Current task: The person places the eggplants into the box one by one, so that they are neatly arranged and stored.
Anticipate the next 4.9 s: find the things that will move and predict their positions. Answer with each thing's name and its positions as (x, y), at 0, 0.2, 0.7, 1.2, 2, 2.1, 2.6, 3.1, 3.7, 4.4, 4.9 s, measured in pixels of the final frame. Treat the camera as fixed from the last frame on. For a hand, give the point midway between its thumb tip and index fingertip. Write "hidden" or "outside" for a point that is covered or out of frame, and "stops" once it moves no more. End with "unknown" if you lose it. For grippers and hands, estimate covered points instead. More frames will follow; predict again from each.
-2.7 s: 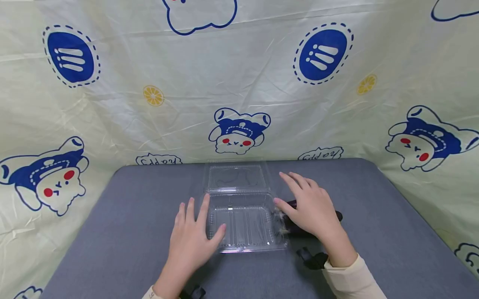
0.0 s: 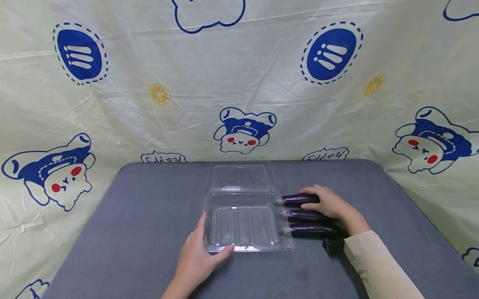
purple eggplant: (304, 199) (305, 199) (314, 188) (307, 180) (276, 189) (273, 190) (256, 196) (245, 203) (243, 208) stops
right hand: (307, 198) (309, 198) (318, 187) (311, 180) (280, 188) (277, 189) (262, 196) (251, 202) (249, 206) stops

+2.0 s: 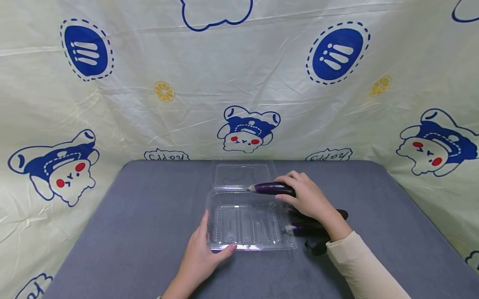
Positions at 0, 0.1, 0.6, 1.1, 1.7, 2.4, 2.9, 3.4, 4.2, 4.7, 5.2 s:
purple eggplant: (279, 189) (276, 189) (259, 196) (249, 202) (247, 207) stops
right hand: (283, 188) (280, 189) (265, 195) (254, 202) (252, 206) (254, 208) (254, 208) (254, 208) (278, 194) (297, 197) (310, 203)

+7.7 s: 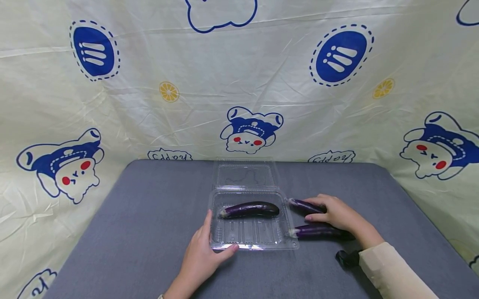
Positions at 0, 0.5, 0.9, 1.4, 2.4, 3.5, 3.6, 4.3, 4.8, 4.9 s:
purple eggplant: (317, 208) (313, 201) (304, 195) (280, 194) (252, 207) (243, 219) (244, 219) stops
right hand: (310, 208) (309, 200) (300, 194) (277, 194) (252, 207) (246, 218) (246, 219) stops

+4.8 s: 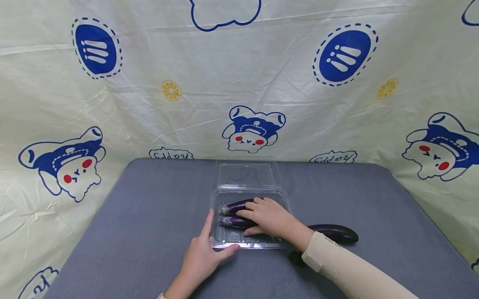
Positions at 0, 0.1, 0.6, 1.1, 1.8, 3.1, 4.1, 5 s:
purple eggplant: (327, 232) (327, 232) (327, 232) (327, 232) (327, 232) (325, 232) (325, 236) (327, 218)
right hand: (248, 223) (248, 222) (248, 221) (251, 218) (277, 207) (312, 224) (312, 235) (319, 217)

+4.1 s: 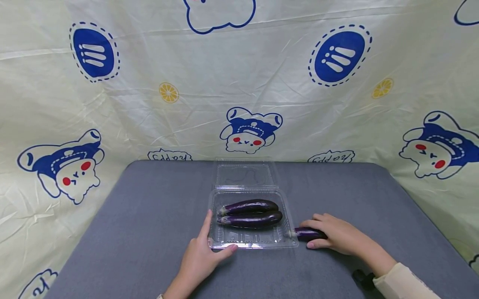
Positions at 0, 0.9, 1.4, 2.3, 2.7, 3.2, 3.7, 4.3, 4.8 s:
purple eggplant: (320, 234) (322, 217) (314, 205) (278, 206) (263, 212) (251, 221) (246, 226) (244, 234) (244, 235)
right hand: (310, 234) (317, 216) (306, 205) (273, 206) (260, 211) (249, 220) (244, 227) (242, 233) (243, 234)

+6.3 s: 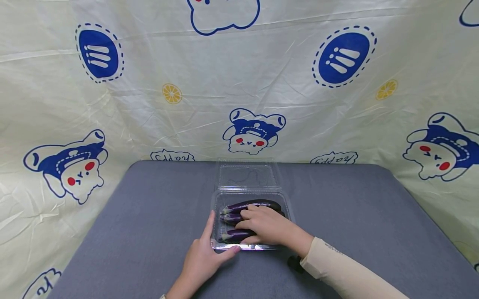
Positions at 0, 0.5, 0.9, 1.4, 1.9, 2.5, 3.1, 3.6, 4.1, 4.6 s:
clear plastic box's hinged lid: (247, 176) (247, 176) (247, 176) (247, 176) (247, 176) (248, 175) (249, 167) (251, 158) (250, 159) (253, 166)
left hand: (235, 225) (235, 225) (235, 225) (219, 204) (219, 185) (225, 181) (227, 178) (226, 171) (224, 170) (225, 176)
right hand: (247, 234) (250, 233) (265, 221) (287, 197) (295, 179) (287, 180) (288, 175) (291, 171) (293, 174) (296, 180)

